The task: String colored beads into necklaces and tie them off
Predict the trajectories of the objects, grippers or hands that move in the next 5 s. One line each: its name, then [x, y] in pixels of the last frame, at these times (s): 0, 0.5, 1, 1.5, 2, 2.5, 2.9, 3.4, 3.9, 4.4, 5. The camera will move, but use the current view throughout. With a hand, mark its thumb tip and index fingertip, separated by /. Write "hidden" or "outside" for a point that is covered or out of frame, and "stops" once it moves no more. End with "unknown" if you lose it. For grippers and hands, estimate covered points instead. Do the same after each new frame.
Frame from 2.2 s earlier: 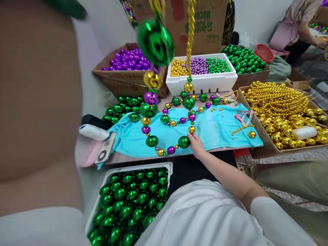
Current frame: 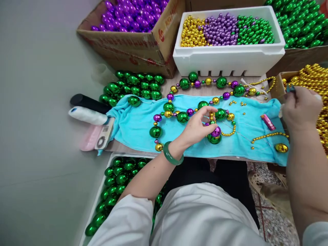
green, purple and gold bead necklace: [191, 127] [192, 124] [189, 126] [192, 126] [192, 126] [192, 128] [193, 128] [195, 128] [197, 129] stops
pink thread snips with cord: [291, 92] [289, 98] [240, 124] [243, 122] [248, 119] [261, 115] [263, 115] [256, 135] stops
left hand: [218, 126]/[218, 112] [216, 128]/[228, 115] [218, 126]/[232, 123] [218, 124]/[220, 127] [230, 114]/[229, 114] [239, 135]/[244, 136] [244, 133]/[241, 135] [248, 127]/[246, 130] [254, 131]/[250, 134] [251, 129]/[248, 132] [249, 125]/[249, 129]
right hand: [293, 95]/[289, 95] [292, 87]/[281, 90] [226, 133]/[225, 126] [231, 131]/[230, 125] [231, 124]/[232, 126] [244, 120]/[244, 122] [252, 117]/[253, 121] [254, 137]/[251, 146] [248, 137]/[249, 146] [248, 138]/[245, 142] [251, 136]/[248, 140]

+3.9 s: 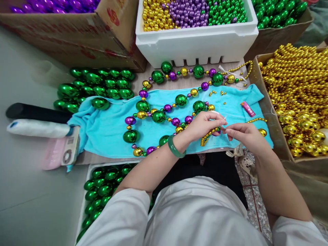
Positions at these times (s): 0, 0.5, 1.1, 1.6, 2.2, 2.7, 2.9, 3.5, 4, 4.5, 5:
green, purple and gold bead necklace: [170, 128] [171, 128] [171, 128] [171, 128] [173, 127] [173, 126] [172, 127] [174, 128] [176, 127] stops
pink thread snips with cord: [229, 130] [228, 130] [229, 128] [248, 108] [249, 108] stops
small pink glue tube: [248, 109] [248, 109] [248, 109] [248, 109] [248, 110] [248, 110] [225, 135] [233, 132] [247, 127] [249, 122] [250, 116]
left hand: [229, 123]/[227, 126] [227, 121]/[225, 124] [224, 117]/[225, 121] [211, 121]/[214, 108] [217, 132]/[218, 114] [222, 128]/[220, 112] [222, 128]/[221, 113] [222, 135]/[223, 129] [224, 130]/[223, 128] [227, 129]/[226, 126] [225, 126]/[224, 124]
right hand: [224, 130]/[227, 138] [225, 130]/[224, 134] [227, 129]/[227, 132] [246, 109]/[245, 108] [244, 101]/[243, 101] [243, 108]/[243, 109] [213, 138]/[220, 139] [225, 138]/[226, 135] [239, 126]/[237, 125] [241, 120]/[243, 123] [243, 114]/[247, 115]

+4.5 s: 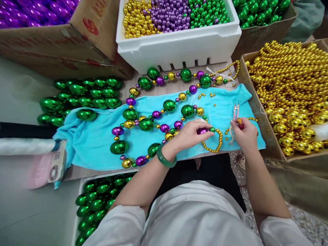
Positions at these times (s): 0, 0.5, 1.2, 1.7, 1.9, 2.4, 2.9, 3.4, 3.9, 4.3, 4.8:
small pink glue tube: [240, 124] [241, 117] [228, 129] [225, 132] [225, 132] [229, 123] [231, 124] hidden hidden hidden hidden
left hand: [214, 134]/[214, 131] [212, 132]/[212, 129] [213, 135]/[213, 132] [215, 136]/[213, 136] [215, 137]/[214, 136] [215, 132]/[214, 131] [215, 129]/[215, 127] [217, 127]/[219, 125] [215, 126]/[220, 122] stops
right hand: [231, 123]/[233, 125] [233, 116]/[238, 117] [229, 119]/[223, 136] [221, 122]/[225, 135] [222, 122]/[225, 134] [229, 126]/[223, 133] [219, 143]/[215, 146] [212, 145]/[209, 138] [219, 143]/[208, 142] [226, 138]/[208, 139] [226, 138]/[206, 141]

